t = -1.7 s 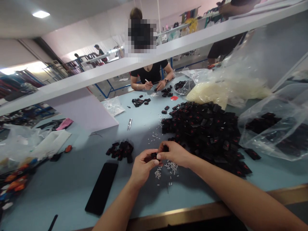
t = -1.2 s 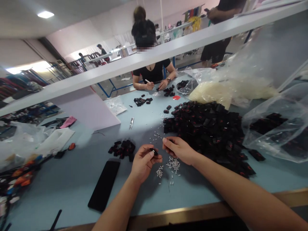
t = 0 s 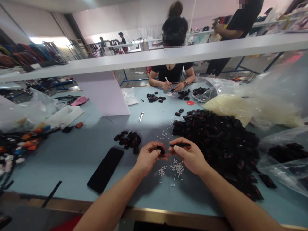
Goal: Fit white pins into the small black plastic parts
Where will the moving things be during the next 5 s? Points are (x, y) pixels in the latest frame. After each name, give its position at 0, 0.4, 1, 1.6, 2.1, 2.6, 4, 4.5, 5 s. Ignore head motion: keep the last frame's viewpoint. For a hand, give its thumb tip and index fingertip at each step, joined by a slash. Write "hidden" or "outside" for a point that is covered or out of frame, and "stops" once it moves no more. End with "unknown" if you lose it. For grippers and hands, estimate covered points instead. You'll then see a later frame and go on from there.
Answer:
thin black hand tool: (180, 145) (180, 148) (179, 150) (179, 152) (177, 159) (187, 148) (193, 137) (187, 144) (184, 150)
left hand: (163, 150)/(162, 145) (162, 149)/(162, 143) (163, 150)/(162, 144) (163, 150)/(162, 144) (164, 150)/(163, 144) (162, 150)/(162, 143) (159, 143)/(160, 145) (145, 141)/(139, 131) (146, 143)/(145, 138)
right hand: (174, 146)/(172, 144) (172, 148)/(170, 148) (171, 150)/(169, 150) (172, 151)/(168, 150) (171, 157)/(165, 156) (177, 146)/(174, 146) (185, 131)/(182, 133) (180, 138)/(177, 151) (176, 144)/(174, 154)

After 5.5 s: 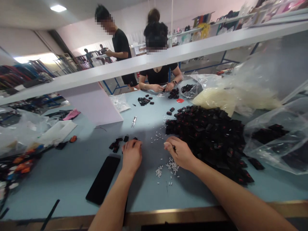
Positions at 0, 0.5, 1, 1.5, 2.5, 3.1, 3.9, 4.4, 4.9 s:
small black plastic part: hidden (147, 146) (147, 145) (152, 147) (158, 153) (157, 153) (154, 148) (151, 146) (151, 146)
left hand: (139, 146)/(143, 143) (150, 146)/(151, 141) (147, 144)/(146, 144) (153, 151)/(152, 143) (158, 158)/(157, 149) (158, 156)/(157, 147) (155, 151)/(152, 144) (153, 149)/(150, 142) (153, 148)/(150, 141)
right hand: (166, 143)/(165, 150) (163, 158)/(163, 160) (167, 154)/(164, 152) (161, 147)/(161, 148) (158, 151)/(163, 154) (160, 150)/(162, 152) (160, 153)/(160, 155) (159, 176)/(158, 169) (159, 170)/(162, 168)

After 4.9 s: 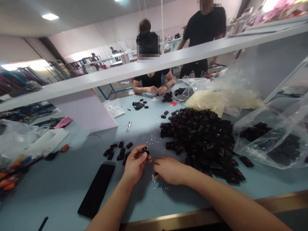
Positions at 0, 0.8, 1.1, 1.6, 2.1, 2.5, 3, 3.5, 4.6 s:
small black plastic part: (145, 151) (147, 153) (149, 154) (151, 156) (152, 157) (151, 156) (150, 156) stops
left hand: (148, 153)/(145, 146) (149, 156)/(147, 148) (150, 156)/(149, 149) (153, 160)/(151, 151) (153, 162)/(152, 152) (152, 160)/(151, 151) (150, 156)/(147, 152) (150, 155)/(150, 150) (151, 157)/(148, 153)
right hand: (155, 175)/(158, 173) (159, 149)/(157, 150) (158, 151)/(158, 149) (154, 154)/(156, 157) (153, 157)/(157, 158) (154, 154)/(159, 156) (156, 149)/(160, 153) stops

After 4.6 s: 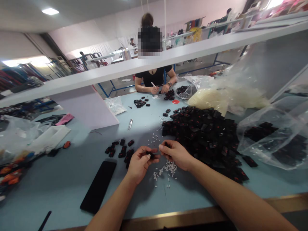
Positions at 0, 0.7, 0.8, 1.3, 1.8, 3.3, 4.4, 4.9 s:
thin black hand tool: (167, 145) (168, 145) (168, 145) (168, 145) (168, 145) (165, 151) (167, 147) (168, 145)
right hand: (159, 146)/(163, 151) (159, 145)/(163, 151) (159, 145)/(163, 151) (159, 145)/(163, 151) (159, 145)/(163, 151) (157, 153)/(160, 155) (169, 136)/(162, 143) (169, 136)/(165, 144)

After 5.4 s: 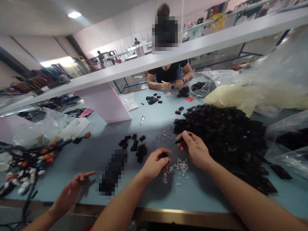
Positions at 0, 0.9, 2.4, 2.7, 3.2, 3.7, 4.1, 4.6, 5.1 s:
thin black hand tool: (181, 140) (183, 138) (179, 147) stops
left hand: (170, 160)/(172, 153) (167, 153)/(167, 148) (166, 154)/(164, 149) stops
right hand: (183, 132)/(179, 139) (177, 138)/(179, 140) (173, 149)/(170, 150) stops

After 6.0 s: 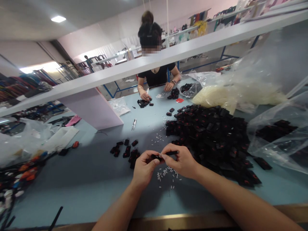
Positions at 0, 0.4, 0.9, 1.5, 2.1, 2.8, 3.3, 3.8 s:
thin black hand tool: (171, 153) (175, 148) (167, 155) (185, 132) (178, 135) hidden hidden hidden
left hand: (160, 160)/(157, 155) (159, 159)/(157, 153) (157, 158)/(156, 151) (157, 152)/(156, 151) (145, 150)/(146, 148) (108, 178)/(106, 163) (149, 165)/(147, 158) (159, 159)/(156, 150)
right hand: (164, 155)/(161, 157) (170, 145)/(166, 153) (160, 159)/(161, 160) (177, 129)/(177, 130) (172, 132)/(168, 136) (172, 157)/(171, 158) stops

